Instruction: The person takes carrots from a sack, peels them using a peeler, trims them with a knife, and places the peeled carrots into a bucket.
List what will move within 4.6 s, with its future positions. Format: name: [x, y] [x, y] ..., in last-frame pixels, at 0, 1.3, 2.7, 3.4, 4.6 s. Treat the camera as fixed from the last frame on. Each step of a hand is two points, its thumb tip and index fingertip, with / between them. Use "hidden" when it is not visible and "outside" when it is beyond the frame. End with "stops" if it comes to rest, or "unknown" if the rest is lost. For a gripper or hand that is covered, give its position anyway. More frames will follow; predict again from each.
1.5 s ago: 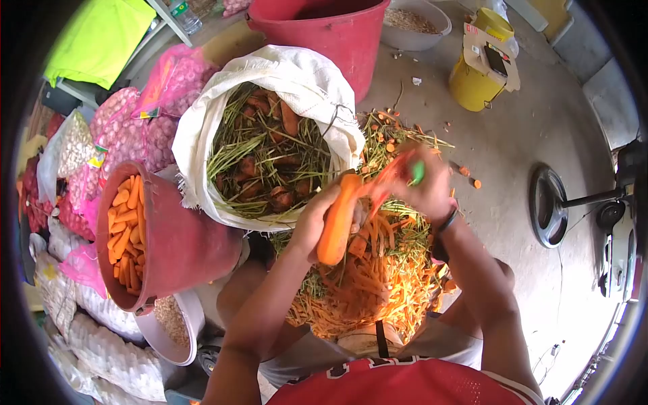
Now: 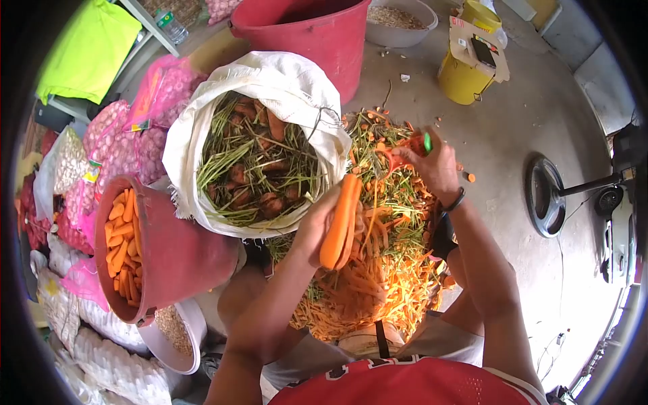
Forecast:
thick carrot: [340, 222] [322, 180] [331, 192] [323, 197] [316, 172]
orange-red plastic peeler: [403, 153] [344, 221] [359, 230] hidden hidden
green-handled knife: [426, 142] [357, 193] [352, 162] hidden hidden
left hand: [333, 189]/[351, 190] [294, 167]/[309, 162] [320, 175]/[337, 167] [311, 176]/[329, 172] [273, 163]/[313, 145]
right hand: [395, 150]/[417, 137] [337, 209]/[358, 191] [339, 224]/[362, 163] [333, 236]/[352, 190] [328, 221]/[354, 211]

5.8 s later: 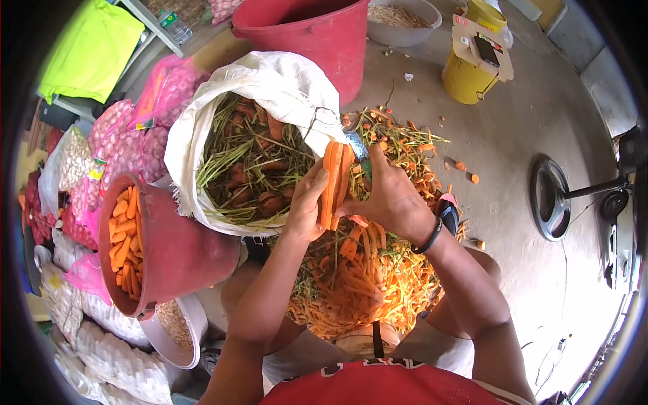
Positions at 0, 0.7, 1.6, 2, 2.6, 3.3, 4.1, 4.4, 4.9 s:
thick carrot: [334, 185] [326, 185] [303, 180] hidden hidden hidden hidden hidden hidden
long carrot: [275, 128] [275, 128] [275, 128] [275, 128] [270, 118] [232, 166] [345, 207] [333, 223] [366, 222]
orange-red plastic peeler: [358, 220] [340, 217] hidden hidden [373, 172] [395, 228] [377, 236] [389, 244] [387, 240]
green-handled knife: [360, 157] hidden [335, 200] [367, 189] [411, 147] [409, 197] [399, 206] [395, 209] [393, 218]
left hand: [324, 168]/[339, 152] [313, 165]/[330, 156] [284, 167]/[307, 145] [115, 234]/[127, 202] [282, 130]/[287, 131] [233, 172]/[227, 159] [347, 227]/[348, 203] [339, 225]/[333, 202] [379, 232]/[374, 217]
right hand: [346, 211]/[370, 159] [322, 237]/[349, 189] [336, 212]/[344, 213] [355, 196]/[357, 174] [397, 153]/[393, 141] [397, 202]/[393, 184] [382, 214]/[386, 208] [394, 218]/[386, 203] [388, 221]/[396, 214]

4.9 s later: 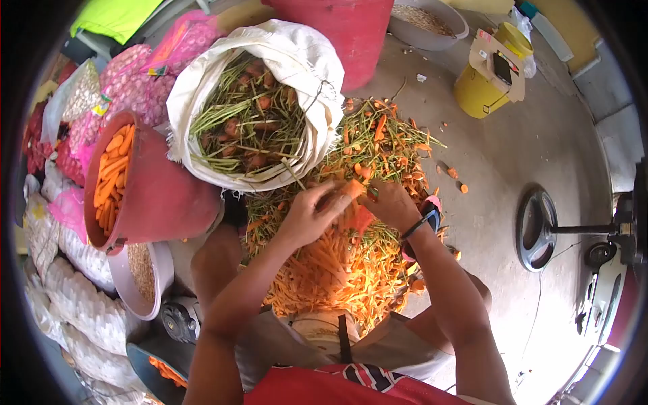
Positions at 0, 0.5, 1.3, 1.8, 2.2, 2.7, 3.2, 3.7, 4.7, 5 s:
long carrot: [342, 195] [337, 201] [318, 208] [317, 210] [317, 203] [316, 190] [313, 203] [307, 201] [310, 203] [316, 202]
orange-red plastic peeler: [359, 218] [338, 220] [342, 203] [387, 155] [385, 153] [320, 207] [355, 168] [351, 161] [323, 198] [365, 159]
green-handled knife: [370, 196] [372, 201] [367, 203] [421, 148] [420, 147] [342, 207] [384, 163] [389, 158] [348, 189] [393, 143]
left hand: [350, 199]/[348, 187] [337, 185]/[343, 174] [324, 180]/[340, 168] [323, 182]/[341, 170] [324, 173]/[342, 164] [323, 158]/[342, 152] [321, 169]/[339, 165] [315, 163]/[328, 158] [316, 165]/[330, 164] [320, 163]/[334, 162]
right hand: [363, 199]/[373, 194] [345, 215]/[362, 180] [336, 207]/[358, 173] [380, 152]/[412, 134] [378, 151]/[413, 134] [316, 212]/[341, 175] [350, 167]/[381, 139] [349, 159]/[381, 136] [317, 198]/[341, 162] [371, 147]/[393, 131]

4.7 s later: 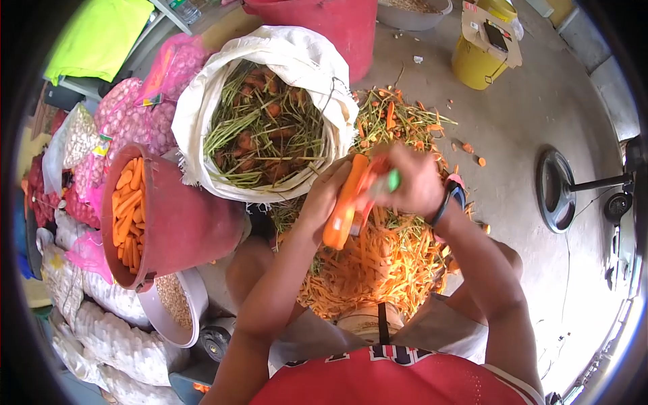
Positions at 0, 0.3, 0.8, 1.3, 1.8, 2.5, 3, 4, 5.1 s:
long carrot: [345, 202] [351, 201] [348, 190] [357, 180] [229, 163] hidden hidden hidden hidden
tapered carrot: hidden hidden hidden hidden hidden hidden hidden [252, 17] [387, 147]
orange-red plastic peeler: [364, 194] [393, 148] [379, 188] [367, 205] [382, 215] [382, 204] [396, 205] [369, 201] [390, 202]
green-handled knife: [389, 181] [418, 128] [391, 168] [377, 179] [383, 187] [377, 177] [394, 178] [384, 169] hidden
left hand: [348, 163]/[361, 159] [353, 160]/[364, 156] [354, 180]/[356, 175] [371, 180]/[364, 171] [211, 147]/[226, 144] [282, 139]/[286, 132] [280, 127]/[286, 121] [242, 18]/[240, 9] [383, 152]/[379, 135]
right hand: [359, 196]/[377, 156] [397, 136]/[414, 117] [387, 169]/[384, 158] [379, 182]/[382, 173] [384, 195]/[388, 188] [382, 185]/[381, 173] [398, 184]/[401, 176] [378, 175]/[378, 163] [398, 179]/[405, 182]

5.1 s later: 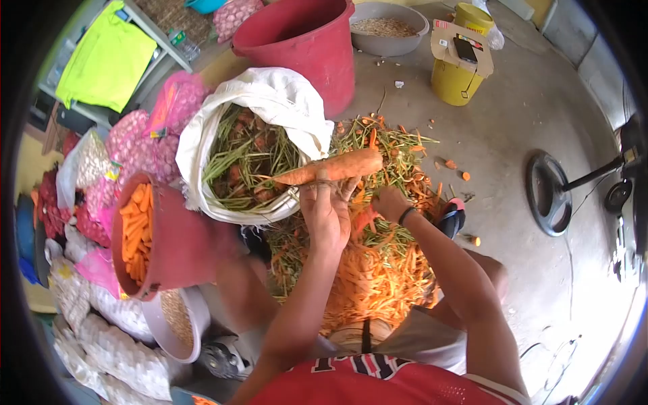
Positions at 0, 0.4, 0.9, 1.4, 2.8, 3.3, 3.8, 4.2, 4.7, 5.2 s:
tapered carrot: [330, 168] [327, 219] [325, 190] [303, 194] [305, 207] [302, 201] [307, 208] [306, 198] [309, 203] [305, 206]
orange-red plastic peeler: [363, 220] [404, 202] [350, 210] [348, 198] [354, 162] [317, 209] [333, 189] [321, 208] [333, 184] [345, 166]
green-handled knife: hidden hidden [358, 186] [365, 174] [382, 151] [335, 205] [350, 181] [337, 199] [350, 177] [369, 152]
left hand: [325, 173]/[324, 160] [329, 232]/[321, 226] [333, 186]/[333, 182] [304, 176]/[314, 173] [309, 186]/[322, 178] [305, 180]/[316, 171] [310, 186]/[323, 178] [307, 176]/[322, 172] [315, 180]/[329, 171] [312, 183]/[326, 177]
right hand: [368, 199]/[377, 201] [411, 184]/[410, 181] [354, 190]/[356, 183] [347, 190]/[356, 169] [350, 160]/[373, 139] [314, 219]/[326, 182] [326, 190]/[344, 158] [319, 214]/[330, 177] [327, 193]/[343, 156] [342, 164]/[367, 138]

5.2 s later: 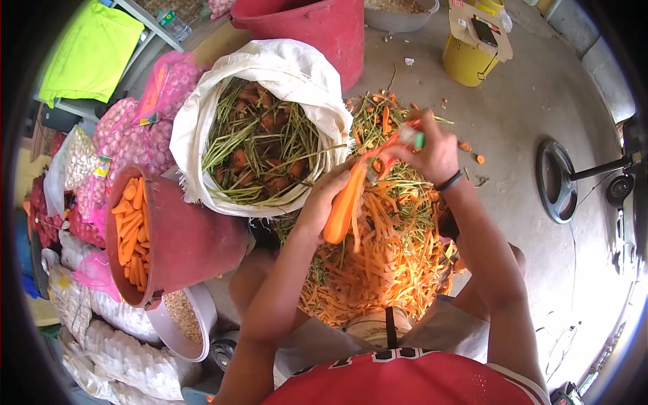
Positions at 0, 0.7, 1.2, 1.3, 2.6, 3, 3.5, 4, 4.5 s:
tapered carrot: [344, 202] [343, 202] [350, 206] [345, 201] [347, 164] [346, 156] [113, 216] hidden hidden
orange-red plastic peeler: [386, 153] [369, 181] [395, 146] [398, 143] [355, 198] [355, 188] [359, 186] [363, 184] [401, 184]
green-handled knife: [414, 138] [387, 176] [423, 128] [423, 126] [367, 165] [378, 167] [386, 157] [383, 145] [402, 158]
left hand: [346, 172]/[359, 164] [340, 169]/[357, 164] [345, 172]/[362, 169] [336, 167]/[353, 167] [319, 146]/[332, 145] [320, 147]/[324, 144] [150, 208]/[157, 186] [317, 178]/[319, 171] [263, 185]/[254, 180]
right hand: [382, 151]/[410, 121] [361, 192]/[380, 152] [392, 143]/[418, 121] [393, 142]/[418, 120] [344, 192]/[367, 172] [369, 177]/[377, 179] [377, 164]/[378, 145] [370, 162]/[363, 142] [407, 166]/[395, 149]

